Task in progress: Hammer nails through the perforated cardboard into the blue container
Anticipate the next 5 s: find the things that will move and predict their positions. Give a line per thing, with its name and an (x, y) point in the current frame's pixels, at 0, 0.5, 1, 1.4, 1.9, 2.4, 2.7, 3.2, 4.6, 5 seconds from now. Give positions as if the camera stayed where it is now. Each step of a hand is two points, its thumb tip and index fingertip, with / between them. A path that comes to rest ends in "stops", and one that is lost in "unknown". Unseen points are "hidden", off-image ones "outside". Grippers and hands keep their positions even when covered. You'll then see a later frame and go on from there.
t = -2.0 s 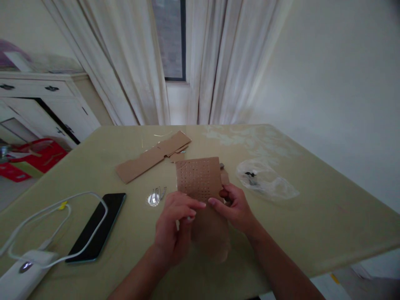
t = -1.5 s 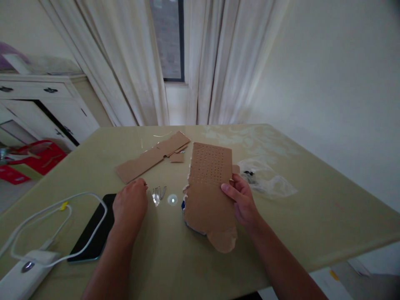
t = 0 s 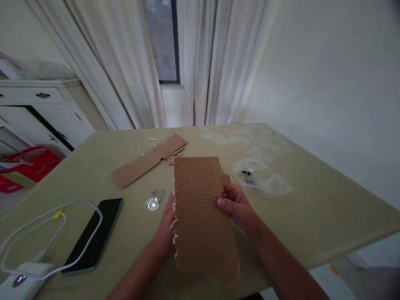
perforated cardboard sheet: (202, 213) (208, 225) (201, 209) (200, 191) (197, 198) (205, 196) (207, 205) stops
small metal nail: hidden hidden (213, 207) (204, 201) (189, 191) (177, 184) (175, 185) (167, 188) (175, 186) (175, 185)
right hand: (218, 202)/(211, 193) (217, 205)/(212, 197) (213, 197)/(210, 193) (210, 195)/(207, 190) (206, 199)/(209, 200) (217, 179)/(215, 178) (213, 186)/(212, 185) (209, 184)/(208, 182) stops

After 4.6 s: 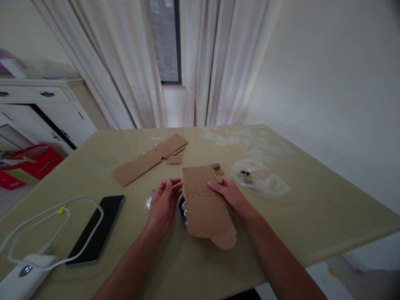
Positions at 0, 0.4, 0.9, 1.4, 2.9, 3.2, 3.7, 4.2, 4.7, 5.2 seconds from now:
small metal nail: (175, 184) (175, 184) (175, 184) (177, 187) (186, 188) stops
left hand: (173, 178)/(173, 183) (173, 178)/(173, 183) (173, 180)/(174, 181) (175, 180)/(175, 184) (184, 185)/(186, 185) (185, 187)/(187, 186) (184, 187)/(187, 186) (185, 187)/(188, 186) stops
right hand: (207, 183)/(206, 181) (207, 181)/(205, 181) (208, 180)/(206, 183) (210, 178)/(208, 180) (207, 181)/(204, 181) (207, 181)/(205, 183) (206, 183)/(204, 180) (206, 184)/(205, 181) (206, 184)/(204, 181) (224, 169)/(227, 175)

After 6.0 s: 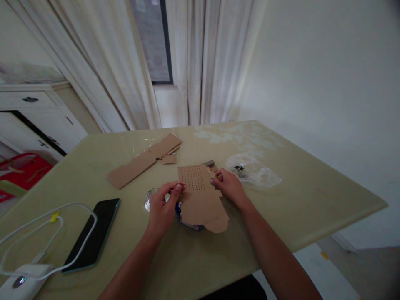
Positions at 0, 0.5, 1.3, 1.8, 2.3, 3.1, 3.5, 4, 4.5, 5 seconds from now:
hammer with wooden handle: (212, 170) (212, 170) (212, 170) (212, 170) (215, 165) hidden (124, 204) hidden hidden hidden
right hand: (214, 180)/(215, 178) (213, 180)/(215, 179) (214, 181)/(215, 179) (214, 180)/(215, 180) (218, 171)/(219, 175) (206, 180)/(218, 189) stops

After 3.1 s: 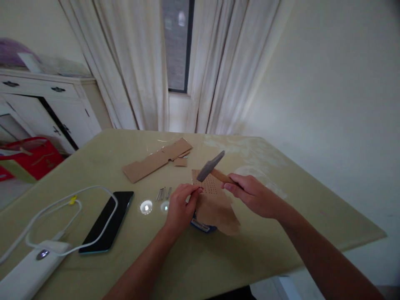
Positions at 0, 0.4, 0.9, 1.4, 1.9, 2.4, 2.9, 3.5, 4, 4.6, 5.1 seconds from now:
hammer with wooden handle: (219, 174) (214, 181) (221, 180) (225, 179) (223, 183) (218, 183) (221, 181) (220, 184) (227, 179) (226, 180) (219, 187)
left hand: (199, 189)/(203, 189) (198, 188)/(201, 190) (198, 189)/(202, 190) (199, 188)/(201, 191) (199, 188)/(202, 191) (199, 189)/(201, 193) (199, 189)/(202, 191) (199, 189)/(201, 194) (199, 190)/(202, 192) (199, 191)/(202, 192) (201, 197)/(201, 185)

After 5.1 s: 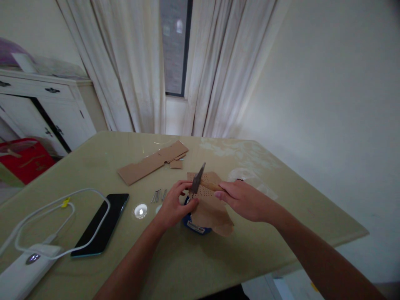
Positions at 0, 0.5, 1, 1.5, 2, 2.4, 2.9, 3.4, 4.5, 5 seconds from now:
hammer with wooden handle: (208, 184) (206, 187) (206, 189) (207, 187) (240, 156) (260, 166) (263, 168) (263, 166) stops
small metal nail: hidden hidden hidden hidden hidden hidden hidden (169, 195) (194, 193) (194, 194)
left hand: (196, 199)/(196, 187) (196, 198)/(197, 192) (196, 200)/(196, 185) (196, 200)/(196, 185) (195, 198)/(195, 184) (168, 181)/(167, 179) (163, 192)/(161, 198) (165, 195)/(164, 199) (191, 191)/(192, 192) (192, 192)/(194, 194)
right hand: (216, 192)/(224, 200) (214, 195)/(221, 203) (213, 195)/(220, 203) (213, 195)/(219, 203) (236, 161)/(238, 171) (253, 168)/(250, 177) stops

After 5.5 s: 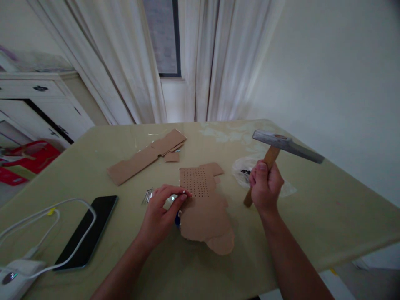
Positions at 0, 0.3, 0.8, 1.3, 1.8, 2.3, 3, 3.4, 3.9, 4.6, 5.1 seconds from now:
hammer with wooden handle: (271, 155) (270, 155) (268, 155) (268, 155) (268, 155) (268, 155) (264, 158) (221, 178) (210, 173) stops
right hand: (260, 162)/(257, 172) (259, 163)/(256, 171) (258, 163)/(255, 170) (258, 163)/(254, 170) (258, 163)/(255, 170) (258, 163)/(254, 171) (260, 163)/(256, 178) (219, 186)/(232, 195) (210, 183)/(225, 185) stops

